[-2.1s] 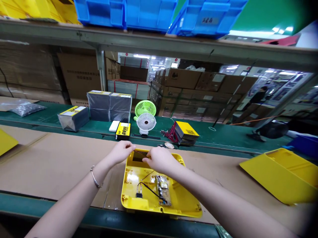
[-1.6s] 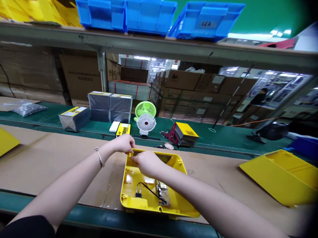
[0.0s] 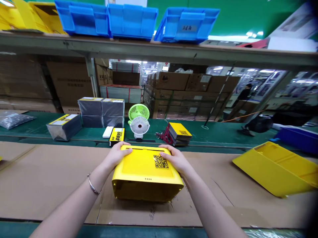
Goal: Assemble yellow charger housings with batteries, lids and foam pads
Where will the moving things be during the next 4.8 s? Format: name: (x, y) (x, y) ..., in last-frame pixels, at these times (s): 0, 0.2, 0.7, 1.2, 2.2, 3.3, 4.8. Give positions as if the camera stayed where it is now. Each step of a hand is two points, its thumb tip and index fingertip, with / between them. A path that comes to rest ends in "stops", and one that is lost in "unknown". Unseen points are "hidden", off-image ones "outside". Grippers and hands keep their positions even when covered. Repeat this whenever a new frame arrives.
yellow QR code panel: (148, 162) (148, 165) (148, 167) (148, 167) (147, 166) (161, 165) (161, 165)
printed faceplate sticker: (117, 134) (117, 134) (117, 134) (117, 134) (117, 133) (143, 208) (141, 180)
3M backing paper: hidden hidden hidden hidden hidden (143, 209) (149, 200)
left hand: (134, 149)/(131, 146) (133, 152)/(130, 148) (131, 151)/(130, 151) (131, 151)/(129, 152) (110, 136)/(113, 134) (159, 185)/(162, 174) (125, 157)/(155, 161)
right hand: (161, 153)/(159, 147) (162, 155)/(160, 149) (161, 154)/(160, 151) (158, 153)/(158, 153) (157, 153)/(157, 154) (166, 172)/(166, 169) (180, 188)/(182, 189)

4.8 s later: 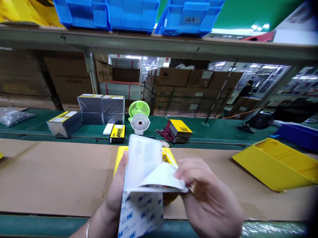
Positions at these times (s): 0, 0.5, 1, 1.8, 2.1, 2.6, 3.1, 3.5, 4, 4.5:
printed faceplate sticker: (143, 175) (120, 156) (131, 169) (148, 163) stops
left hand: (126, 153)/(157, 157) (100, 134)/(126, 128) (110, 148)/(132, 138) (144, 183)/(143, 154) (148, 184)/(147, 155) (145, 182)/(144, 153) (145, 171)/(141, 149) (135, 173)/(135, 149) (143, 175)/(142, 150) (113, 186)/(116, 171)

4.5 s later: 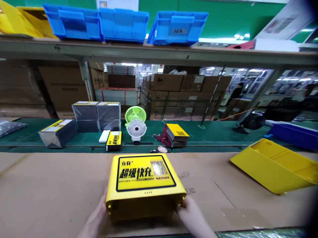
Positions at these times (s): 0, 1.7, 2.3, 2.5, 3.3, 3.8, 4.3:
yellow charger housing: (145, 187) (262, 154) (252, 159) stops
yellow QR code panel: (177, 130) (177, 130) (177, 127) (176, 127) (153, 145) (129, 193) (129, 202)
left hand: (107, 202)/(111, 183) (142, 182)/(142, 182) (143, 182)/(142, 182) (143, 181)/(143, 182) (143, 181)/(143, 179) (127, 174)/(139, 175) (131, 177)/(145, 181)
right hand: (173, 198)/(167, 196) (245, 157)/(252, 156) (174, 134)/(176, 132) (174, 136)/(176, 133) (167, 163)/(163, 156) (138, 191)/(133, 179) (136, 169)/(133, 161)

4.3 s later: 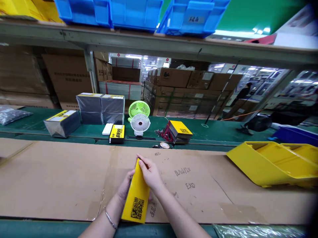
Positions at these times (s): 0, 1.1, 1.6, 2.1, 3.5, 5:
yellow charger housing: hidden hidden hidden outside outside (21, 170)
yellow QR code panel: (137, 192) (135, 183) (132, 178) (132, 177) hidden (158, 187)
left hand: (136, 169)/(149, 174) (129, 165)/(143, 164) (123, 162)/(139, 159) (122, 163)/(136, 161) (82, 171)/(85, 167) (62, 172)/(66, 162)
right hand: (140, 162)/(137, 155) (154, 185)/(143, 179) unknown

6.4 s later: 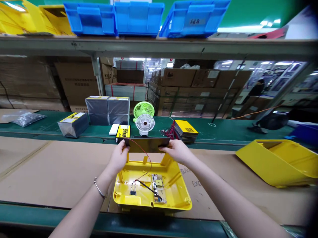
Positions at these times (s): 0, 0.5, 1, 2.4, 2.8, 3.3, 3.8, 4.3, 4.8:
yellow charger housing: (152, 186) (161, 185) (161, 186) (164, 187) (152, 168) (155, 169) (155, 167) (155, 167) (155, 171)
yellow QR code panel: (147, 145) (150, 154) (149, 157) (155, 152) (153, 156) (154, 157) (154, 156) (153, 157) (164, 156)
printed faceplate sticker: (123, 131) (123, 131) (123, 131) (123, 131) (123, 131) (123, 131) (125, 130) (125, 130) (144, 149)
left hand: (129, 146)/(132, 141) (135, 152)/(139, 149) (133, 151)/(137, 147) (129, 151)/(134, 151) (125, 170)/(137, 160) (142, 148)/(138, 141) (129, 138)/(126, 130) (120, 137)/(123, 136) (131, 133)/(124, 123)
right hand: (161, 149)/(159, 148) (153, 154)/(142, 142) (150, 153)/(151, 153) (177, 152)/(176, 153) (178, 173)/(177, 172) (164, 153)/(164, 143) (165, 143)/(163, 145) (165, 144)/(163, 146) (169, 141)/(168, 140)

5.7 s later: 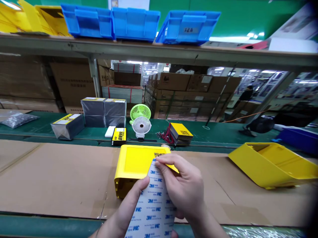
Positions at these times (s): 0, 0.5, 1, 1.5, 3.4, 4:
printed faceplate sticker: (152, 202) (148, 200) (147, 199) (140, 192) (133, 169) (156, 159)
3M backing paper: (152, 202) (148, 201) (147, 200) (142, 195) hidden hidden
left hand: (146, 176)/(174, 192) (145, 175)/(171, 188) (145, 176)/(170, 189) (136, 168)/(159, 173) (114, 145)/(136, 137) (148, 184)/(147, 141)
right hand: (160, 163)/(157, 162) (161, 161)/(159, 162) (160, 161)/(159, 161) (156, 175)/(155, 170) (191, 197)/(197, 183) (177, 164)/(174, 151)

